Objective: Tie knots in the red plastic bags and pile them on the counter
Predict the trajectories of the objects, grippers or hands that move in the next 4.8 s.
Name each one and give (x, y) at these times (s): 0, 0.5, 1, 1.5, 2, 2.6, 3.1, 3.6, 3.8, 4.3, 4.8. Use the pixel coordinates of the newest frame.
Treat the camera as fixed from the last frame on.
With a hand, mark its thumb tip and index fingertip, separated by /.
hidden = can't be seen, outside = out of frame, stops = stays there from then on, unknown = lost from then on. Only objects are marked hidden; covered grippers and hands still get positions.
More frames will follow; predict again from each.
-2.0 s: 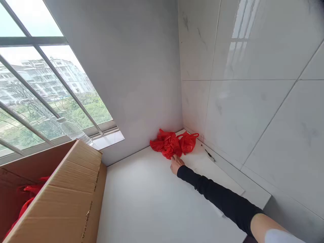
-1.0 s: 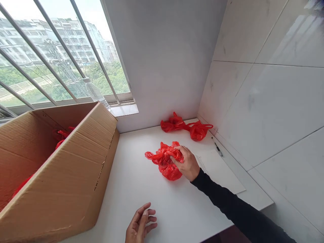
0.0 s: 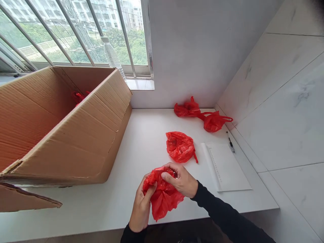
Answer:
red plastic bag: (162, 192) (160, 190) (161, 192) (164, 195) (162, 192) (160, 193) (158, 187) (158, 183) (156, 186) (155, 181) (158, 182)
left hand: (156, 181)/(155, 170) (154, 182)/(156, 173) (153, 183)/(154, 172) (158, 182)/(162, 177) (153, 177)/(158, 174) (157, 180)/(158, 173) (152, 178)/(152, 167) (155, 181)/(147, 167) (154, 181)/(144, 166) (150, 177)/(144, 166) (153, 180)/(149, 169)
right hand: (163, 174)/(160, 174) (163, 172)/(161, 168) (163, 176)/(161, 171) (163, 172)/(160, 173) (163, 174)/(162, 174) (163, 172)/(161, 169) (165, 173)/(160, 172) (165, 177)/(162, 171) (164, 178)/(161, 171) (163, 174)/(159, 175) (161, 182)/(159, 175)

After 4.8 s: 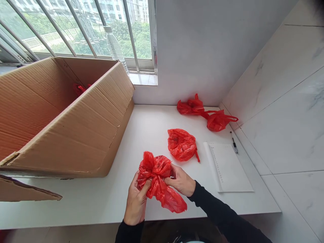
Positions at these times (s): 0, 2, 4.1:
red plastic bag: (158, 179) (22, 150) hidden
red plastic bag: (182, 144) (182, 144) (174, 144)
left hand: (153, 177)/(149, 166) (14, 134)/(6, 138) unknown

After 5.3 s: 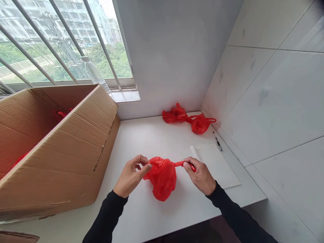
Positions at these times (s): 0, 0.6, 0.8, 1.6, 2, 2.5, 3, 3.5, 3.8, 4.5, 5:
red plastic bag: (161, 177) (158, 184) (156, 185) (154, 193) (159, 188) (157, 188) (156, 189) (154, 190) (156, 187) (156, 181) (155, 182)
left hand: (151, 164)/(148, 168) (130, 174)/(131, 184) (136, 175)/(140, 175) (155, 191)/(152, 179) (155, 188)/(158, 183) (151, 183)/(156, 180) (152, 187)/(155, 183) (153, 187)/(154, 180) (149, 187)/(153, 179) (158, 189)/(158, 179) (154, 182)/(156, 176)
right hand: (185, 163)/(183, 167) (174, 181)/(173, 171) (163, 180)/(161, 168) (163, 175)/(161, 176) (164, 171)/(162, 172) (164, 178)/(162, 181) (164, 179)/(159, 178) (165, 183)/(159, 177) (168, 171)/(159, 174) (164, 186)/(162, 178) (165, 186)/(161, 184)

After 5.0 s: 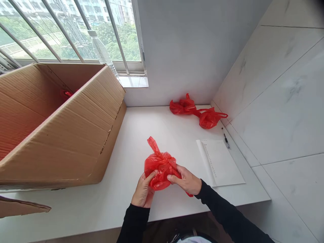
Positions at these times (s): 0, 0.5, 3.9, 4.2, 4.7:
red plastic bag: (186, 105) (186, 105) (186, 105) (186, 105) (179, 104)
left hand: (157, 170)/(159, 164) (150, 162)/(150, 158) unknown

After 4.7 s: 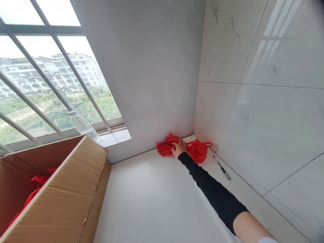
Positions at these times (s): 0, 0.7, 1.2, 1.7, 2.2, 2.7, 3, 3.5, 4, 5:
red plastic bag: (170, 144) (159, 223) outside outside outside outside outside outside outside outside
right hand: (173, 146)/(171, 143) outside outside outside outside outside outside outside outside/(167, 238) outside

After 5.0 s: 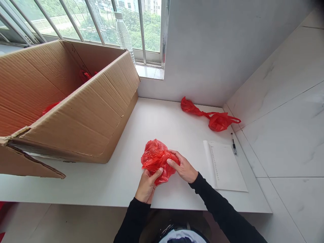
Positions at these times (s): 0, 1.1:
red plastic bag: (158, 161) (159, 172)
left hand: (164, 167)/(163, 161) (130, 156)/(129, 162)
right hand: (168, 160)/(166, 152) (178, 162)/(178, 165)

